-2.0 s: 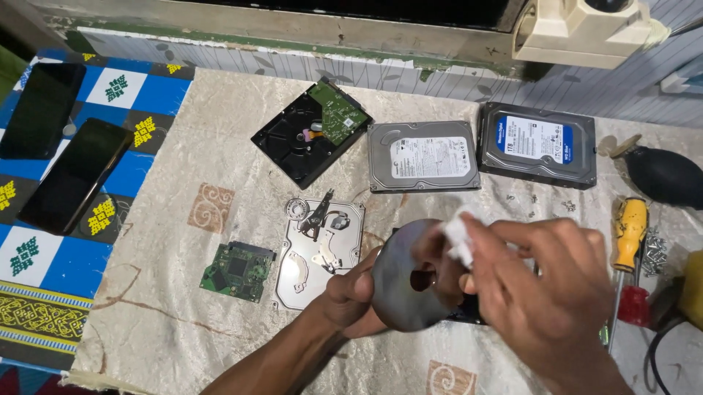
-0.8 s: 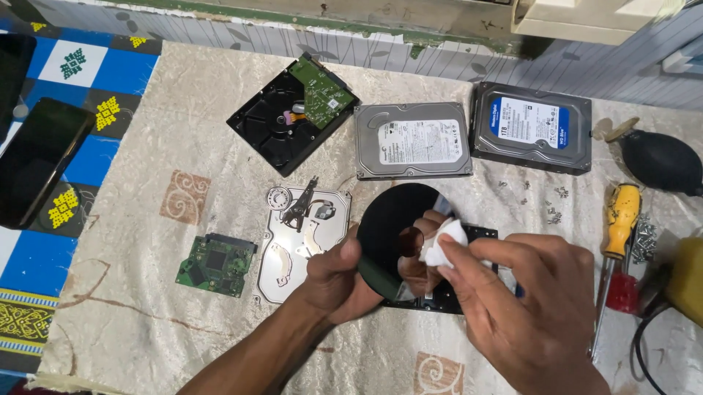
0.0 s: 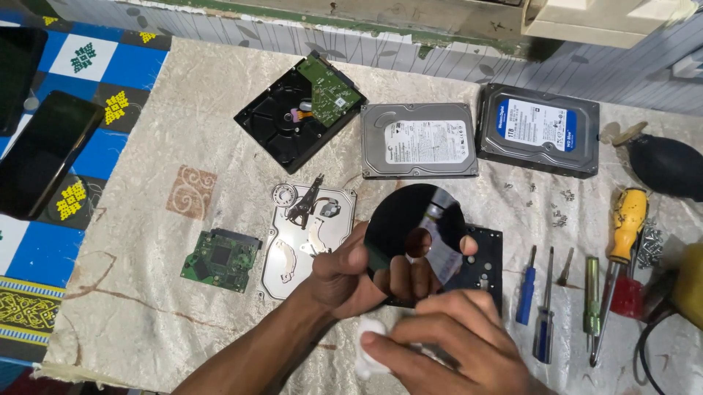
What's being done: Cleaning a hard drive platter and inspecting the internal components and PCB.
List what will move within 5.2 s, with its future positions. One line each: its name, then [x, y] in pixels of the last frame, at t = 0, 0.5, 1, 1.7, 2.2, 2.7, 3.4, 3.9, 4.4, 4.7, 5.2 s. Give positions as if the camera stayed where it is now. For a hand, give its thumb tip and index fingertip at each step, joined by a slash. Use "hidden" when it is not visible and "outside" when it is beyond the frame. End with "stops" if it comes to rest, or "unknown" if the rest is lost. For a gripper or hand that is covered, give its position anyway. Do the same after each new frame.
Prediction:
shiny hard drive platter: [416, 242] [420, 249] [425, 255] [419, 263] [417, 269] [419, 263] [418, 269] [419, 279] [413, 288] [403, 285] [416, 284]
white cleaning wipe: [371, 346] [381, 336] [395, 304] [415, 315] [394, 296] [424, 297] [456, 259] [451, 286] [442, 286] [443, 273] [404, 272]
left hand: [365, 254]/[423, 237] [365, 256]/[418, 258] [371, 252]/[397, 285] [363, 259]/[412, 270] [355, 271]/[385, 275] [364, 263]/[422, 263] [360, 273]/[439, 258] [365, 278]/[438, 261] [356, 284]/[433, 276] [344, 282]/[439, 262] [363, 274]/[422, 266]
right hand: [370, 348]/[361, 332] [380, 337]/[365, 328] [413, 316]/[387, 301] [436, 330]/[403, 321] [401, 304]/[379, 294] [448, 318]/[425, 293] [480, 264]/[464, 254] [471, 284]/[455, 276] [482, 287]/[448, 279] [464, 278]/[452, 266] [417, 282]/[406, 265]

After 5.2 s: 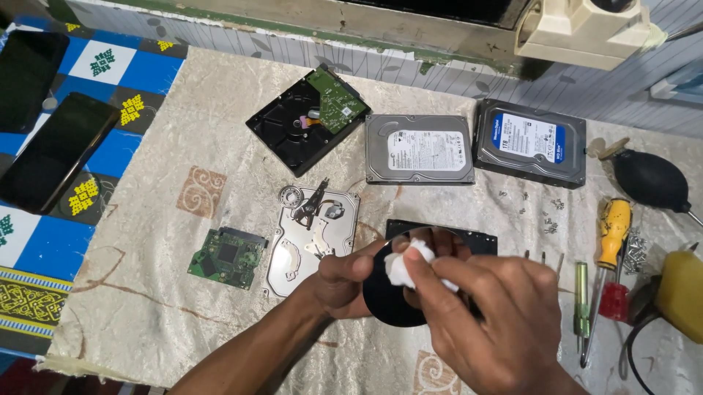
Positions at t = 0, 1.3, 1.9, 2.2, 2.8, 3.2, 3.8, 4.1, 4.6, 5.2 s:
shiny hard drive platter: [418, 276] [391, 226] [395, 218] [407, 218] [439, 237] [429, 255] [427, 249] [413, 229] [403, 218] [407, 223]
white cleaning wipe: [409, 263] [433, 207] [421, 238] [384, 251] [503, 208] [478, 219] [442, 208] [393, 268] [428, 246] [444, 246]
left hand: [370, 266]/[423, 261] [339, 210]/[419, 188] [351, 203]/[417, 213] [364, 208]/[395, 212] [362, 193]/[446, 209] [374, 221]/[435, 242] [386, 239]/[431, 247] [362, 216]/[421, 212] [356, 209]/[419, 190] [358, 209]/[412, 202]
right hand: [419, 273]/[410, 256] [433, 207]/[431, 197] [432, 247]/[417, 233] [384, 261]/[386, 240] [490, 226]/[489, 217] [471, 232]/[464, 227] [443, 223]/[444, 195] [407, 287]/[384, 267] [414, 258]/[434, 244] [445, 256]/[445, 238]

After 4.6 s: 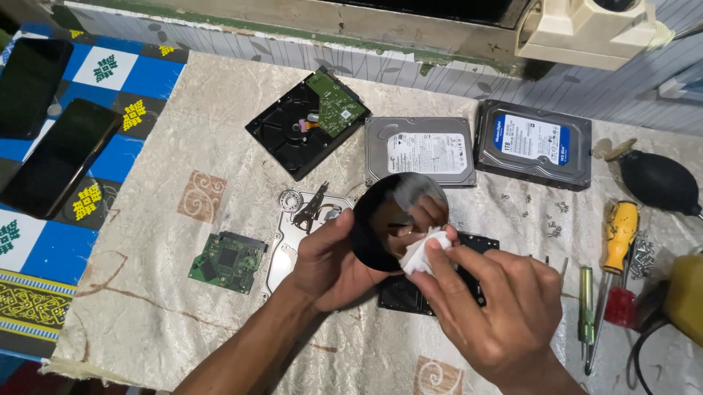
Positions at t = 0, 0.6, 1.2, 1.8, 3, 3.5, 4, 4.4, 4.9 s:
shiny hard drive platter: [400, 223] [404, 227] [418, 217] [410, 225] [403, 243] [414, 242] [420, 240] [425, 250] [410, 250]
white cleaning wipe: [424, 251] [440, 251] [452, 249] [436, 261] [440, 275] [450, 276] [445, 280] [431, 287] [432, 290]
left hand: [352, 213]/[417, 194] [354, 213]/[409, 205] [427, 291]/[421, 193] [402, 261]/[414, 188] [355, 233]/[420, 222] [348, 234]/[449, 213] [427, 303]/[401, 178] [404, 279]/[438, 213] [382, 280]/[434, 221]
right hand: [410, 263]/[430, 250] [442, 261]/[442, 243] [447, 267]/[452, 243] [439, 277]/[436, 253] [434, 286]/[440, 275] [450, 301]/[453, 276] [430, 295]/[447, 275] [422, 300]/[434, 286] [423, 307]/[433, 289]

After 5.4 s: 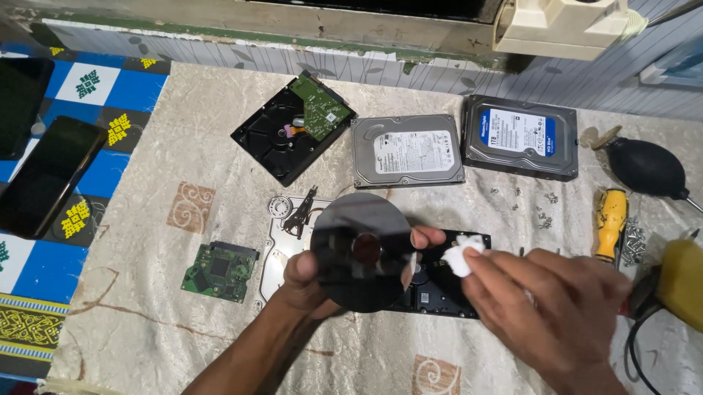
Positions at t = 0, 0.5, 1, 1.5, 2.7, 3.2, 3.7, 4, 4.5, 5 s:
shiny hard drive platter: [364, 251] [375, 251] [391, 256] [400, 257] [388, 234] [390, 253] [390, 256] [392, 256] [400, 270] [401, 272]
white cleaning wipe: [462, 255] [429, 285] [541, 213] [578, 155] [551, 149] stops
black rubber air blower: [647, 168] [647, 168] [647, 168] [647, 168] outside [580, 218] [514, 292] [529, 260] [528, 271] [520, 309]
left hand: [311, 262]/[413, 226] [337, 287]/[416, 220] [333, 263]/[425, 230] [351, 262]/[432, 231] [337, 230]/[436, 216] [342, 261]/[441, 230] [342, 267]/[426, 234] [344, 274]/[420, 216] [354, 310]/[432, 233] [352, 313]/[435, 232]
right hand: [470, 260]/[471, 256] [439, 278]/[434, 274] [536, 220]/[544, 211] [582, 159]/[587, 151] [667, 173]/[694, 130] [550, 272]/[557, 153] [574, 328]/[520, 244] [493, 345]/[522, 187] [452, 338]/[545, 213] [453, 380]/[502, 251]

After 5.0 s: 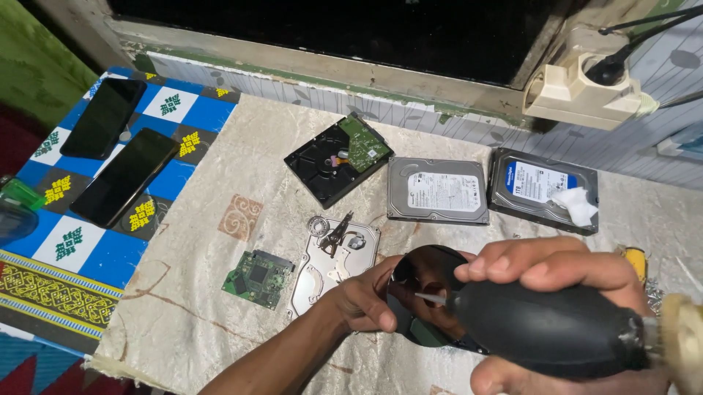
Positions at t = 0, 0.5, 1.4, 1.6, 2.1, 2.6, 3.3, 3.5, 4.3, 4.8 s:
shiny hard drive platter: [434, 295] [435, 297] [436, 298] [435, 298] [430, 294] [426, 288] [429, 282] [442, 287] [449, 271] [448, 266]
black rubber air blower: [546, 327] [526, 347] [570, 328] [566, 317] [571, 312] [566, 349] [560, 356] [639, 326] [530, 263] [527, 272]
left hand: [389, 325]/[465, 264] [392, 328]/[468, 271] [390, 328]/[470, 265] [389, 326]/[469, 276] [387, 319]/[469, 261] [385, 320]/[463, 254] [396, 315]/[463, 246] [441, 340]/[455, 231] [453, 319]/[437, 213] [442, 307]/[442, 213]
right hand: [485, 384]/[533, 276] outside/[507, 313] [655, 325]/[538, 297] [492, 343]/[539, 276] [485, 317]/[542, 272] [671, 370]/[538, 334] outside/[510, 344] [558, 352]/[652, 284] [470, 283]/[509, 231] [468, 283]/[508, 238]

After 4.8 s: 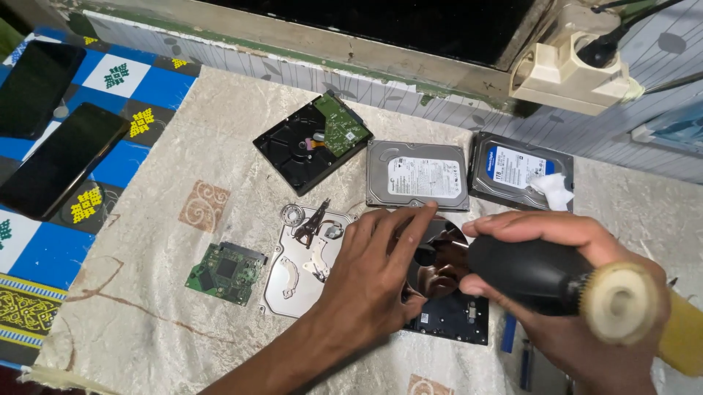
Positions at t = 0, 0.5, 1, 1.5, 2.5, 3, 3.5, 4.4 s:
shiny hard drive platter: [433, 257] [433, 257] [421, 253] [422, 255] [411, 247] [409, 247] [278, 208] [227, 201]
black rubber air blower: [529, 273] [499, 255] [483, 277] [517, 252] [511, 254] [487, 290] [544, 260] [519, 259]
left hand: [425, 298]/[428, 202] [432, 305]/[429, 203] [417, 295]/[410, 193] [409, 296]/[414, 196] [407, 292]/[397, 189] [405, 290]/[395, 190] [291, 259]/[237, 166] [254, 236]/[215, 169]
right hand: [458, 279]/[501, 232] [430, 282]/[487, 218] [431, 305]/[455, 254] [469, 265]/[490, 229] [456, 285]/[489, 223] [437, 293]/[458, 263] [506, 265]/[531, 211] [485, 268]/[498, 220]

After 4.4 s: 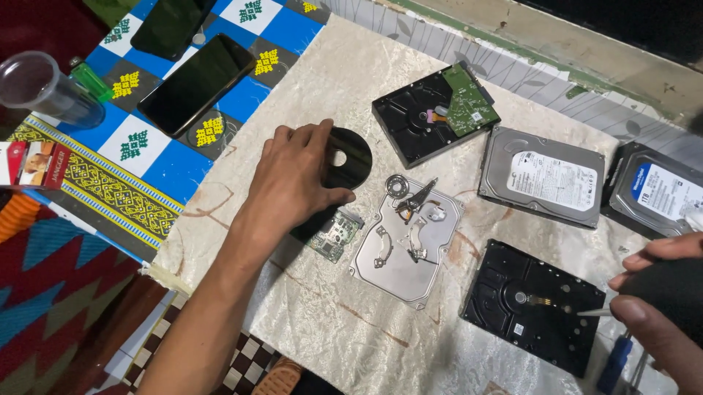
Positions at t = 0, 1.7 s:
shiny hard drive platter: [337, 158] [374, 154]
black rubber air blower: [670, 298] outside
left hand: [352, 199]/[331, 123] [497, 351]/[463, 350]
right hand: [616, 296]/[649, 248] outside

